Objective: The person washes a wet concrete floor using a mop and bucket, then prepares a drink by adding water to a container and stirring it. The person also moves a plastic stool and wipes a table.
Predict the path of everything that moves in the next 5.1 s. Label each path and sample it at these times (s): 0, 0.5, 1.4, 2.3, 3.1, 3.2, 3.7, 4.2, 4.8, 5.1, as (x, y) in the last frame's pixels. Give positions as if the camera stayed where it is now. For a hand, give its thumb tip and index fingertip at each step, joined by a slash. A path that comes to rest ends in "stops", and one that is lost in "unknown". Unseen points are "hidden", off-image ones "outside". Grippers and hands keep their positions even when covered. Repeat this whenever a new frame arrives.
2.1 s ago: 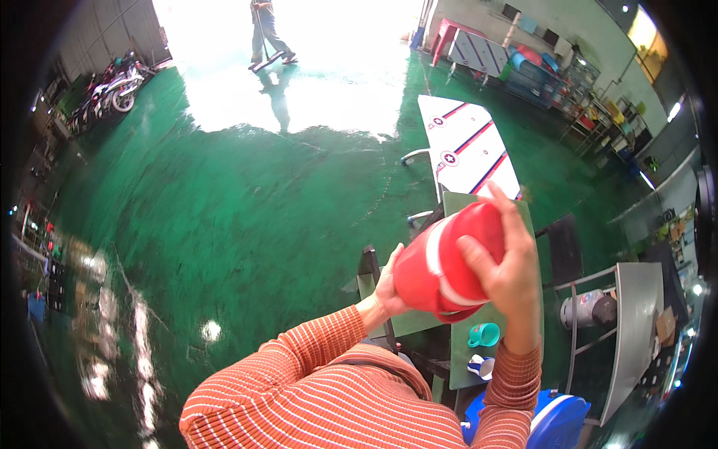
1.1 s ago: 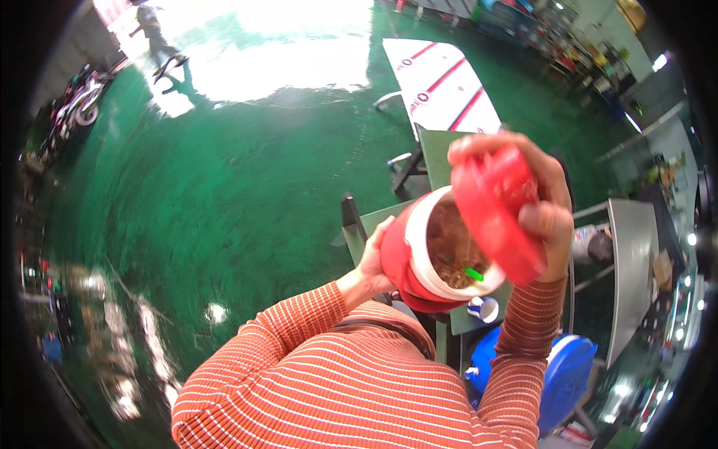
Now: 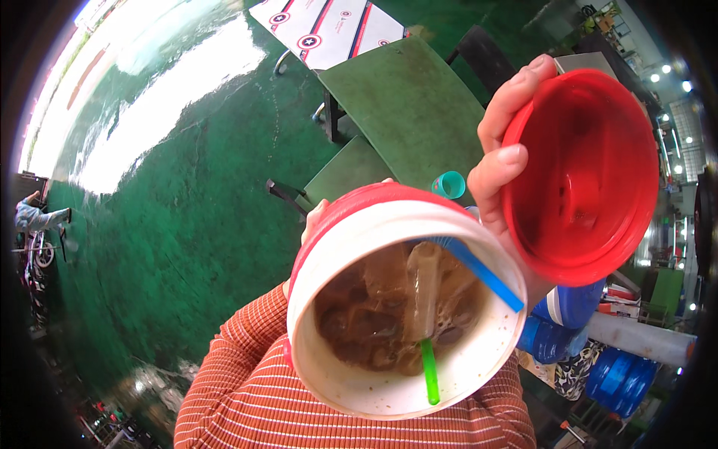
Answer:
red insulated jug with white rim: (402, 294) (366, 315) (415, 334) hidden (396, 332) (397, 333) (396, 328) (426, 287) (449, 245) (451, 246)
red jug lid: (580, 177) (589, 277) (596, 287) (596, 288) (594, 291) (593, 291) (588, 266) (521, 175) (463, 181) (462, 184)
left hand: (303, 228)/(389, 203) (321, 218)/(410, 200) (374, 222)/(442, 225) unknown
right hand: (608, 149)/(577, 77) (608, 221)/(572, 156) (611, 241)/(596, 195) (616, 244)/(598, 193) unknown

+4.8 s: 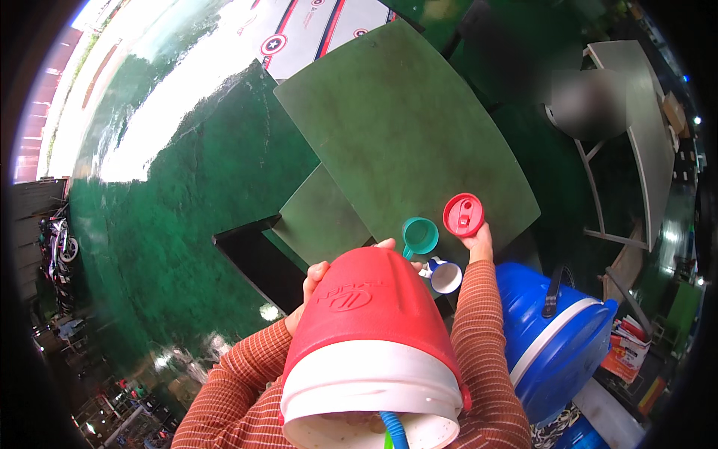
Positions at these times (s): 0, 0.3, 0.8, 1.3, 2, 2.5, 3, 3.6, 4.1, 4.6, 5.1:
red insulated jug with white rim: (370, 350) (374, 351) (321, 397) (299, 398) (393, 421) (430, 391) (429, 358) (438, 334) (440, 332) stops
left hand: (313, 259)/(351, 249) (317, 260)/(354, 250) (286, 312)/(328, 311) (292, 375)/(326, 380) (403, 374)/(410, 387) (412, 375)/(416, 368) (412, 375)/(424, 352) (429, 341)/(437, 327) (434, 338)/(440, 327) (441, 338)/(448, 324) (435, 336)/(443, 321)
right hand: (477, 212)/(468, 205) (479, 215)/(472, 209) (481, 261)/(478, 252) outside (417, 444)/(428, 432) (442, 405)/(449, 397) (436, 367)/(440, 364) (466, 347)/(456, 342) (467, 337)/(453, 335) (464, 334)/(454, 335) (447, 336)/(445, 335)

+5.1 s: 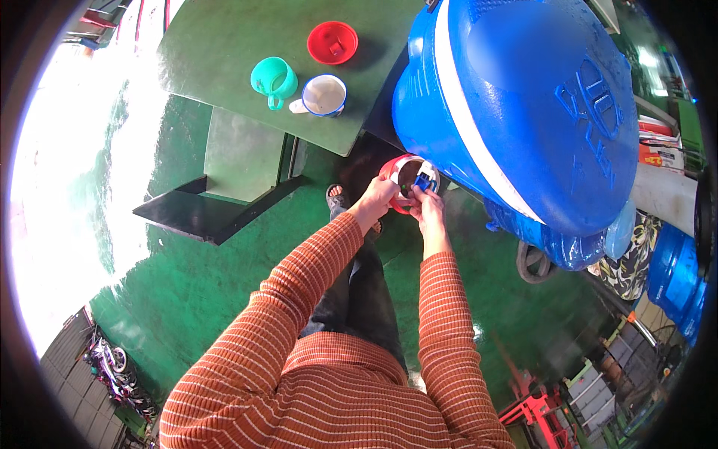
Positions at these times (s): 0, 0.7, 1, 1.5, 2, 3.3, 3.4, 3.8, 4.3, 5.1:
red insulated jug with white rim: (407, 181) (407, 181) (408, 183) (408, 182) (409, 182) (405, 191) (399, 197) (355, 229) (185, 130) (214, 47)
green plastic spoon: hidden hidden hidden hidden hidden hidden hidden hidden (170, 123) (194, 33)
left hand: (397, 192)/(401, 172) (396, 193)/(403, 172) (397, 193)/(403, 172) (397, 191)/(403, 170) (397, 194)/(402, 173) (391, 201)/(394, 180) (385, 209)/(390, 188) (332, 244)/(333, 215) (164, 154)/(173, 132) (200, 64)/(203, 55)
right hand: (414, 186)/(412, 187) (415, 186)/(411, 188) (415, 186)/(410, 187) (414, 186)/(410, 187) (414, 185)/(409, 191) (418, 255)/(413, 256) (417, 249)/(414, 248) (353, 254)/(352, 246) (147, 116)/(149, 107) (202, 31)/(201, 28)

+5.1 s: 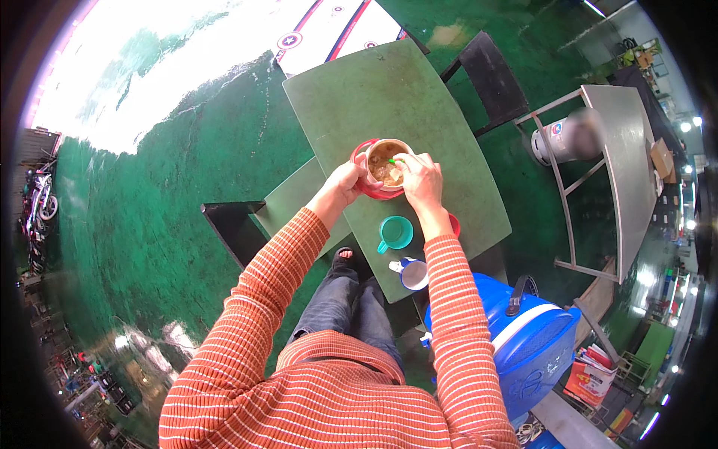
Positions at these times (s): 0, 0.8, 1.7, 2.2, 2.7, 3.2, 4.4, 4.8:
red insulated jug with white rim: (385, 167) (390, 168) (389, 168) (390, 168) (389, 167) (387, 168) (418, 357) (459, 414)
green plastic spoon: (393, 162) (400, 171) (415, 158) (400, 165) (396, 168) hidden (387, 434) (387, 434)
blue bendy straw: (403, 160) (403, 160) (403, 160) (403, 160) (403, 160) (403, 160) (442, 376) (428, 436)
left hand: (368, 175)/(368, 154) (369, 177)/(372, 163) (368, 182)/(371, 166) (370, 177)/(371, 166) (369, 177)/(372, 164) (367, 175)/(369, 167) (322, 394)/(389, 303) outside/(412, 431)
right hand: (398, 165)/(398, 159) (412, 168)/(412, 163) (431, 162)/(432, 157) (406, 173)/(405, 166) (414, 167)/(416, 161) (388, 181)/(390, 172) (436, 419)/(436, 424) outside

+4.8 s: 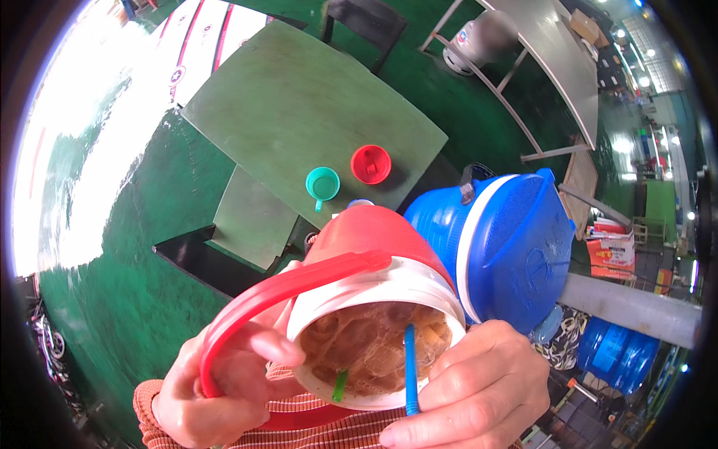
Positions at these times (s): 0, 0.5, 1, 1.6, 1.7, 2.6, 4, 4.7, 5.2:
red insulated jug with white rim: (375, 312) (392, 311) (389, 294) (310, 170) (285, 143) (295, 148) (300, 159) (270, 146) (285, 151)
red jug lid: (370, 164) (370, 164) (370, 164) (370, 164) (370, 164) (344, 120) (287, 140) (268, 132) (280, 136)
blue bendy straw: (411, 370) (431, 373) (427, 355) (286, 140) (286, 140) (286, 140) hidden hidden hidden
left hand: (253, 426)/(280, 343) outside/(344, 390) (317, 442)/(335, 375) (218, 198)/(235, 117) (225, 169)/(230, 114) (262, 163)/(257, 138) (250, 139)/(257, 134) (218, 177)/(195, 161) (435, 326)/(461, 318)
right hand: outside outside outside (383, 128)/(403, 82) (388, 132)/(396, 124) (356, 132)/(364, 121) (260, 127)/(267, 113) (254, 151)/(271, 99) (365, 365)/(367, 359)

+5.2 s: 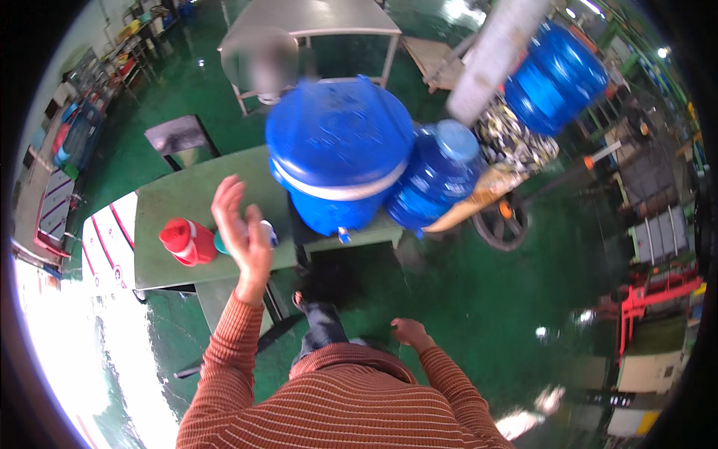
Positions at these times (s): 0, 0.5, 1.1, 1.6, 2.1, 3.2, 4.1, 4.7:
left hand: (254, 209)/(241, 184) (330, 351)/(324, 350) (425, 330)/(418, 329) (422, 389)/(420, 391) outside/(408, 445) outside (140, 434)/(145, 435) unknown
right hand: (395, 331)/(394, 325) (440, 414)/(438, 412) (463, 331)/(461, 334) (469, 329)/(465, 329) (406, 340)/(404, 339) (150, 409)/(151, 408) (73, 346)/(74, 346) (92, 322)/(93, 321)

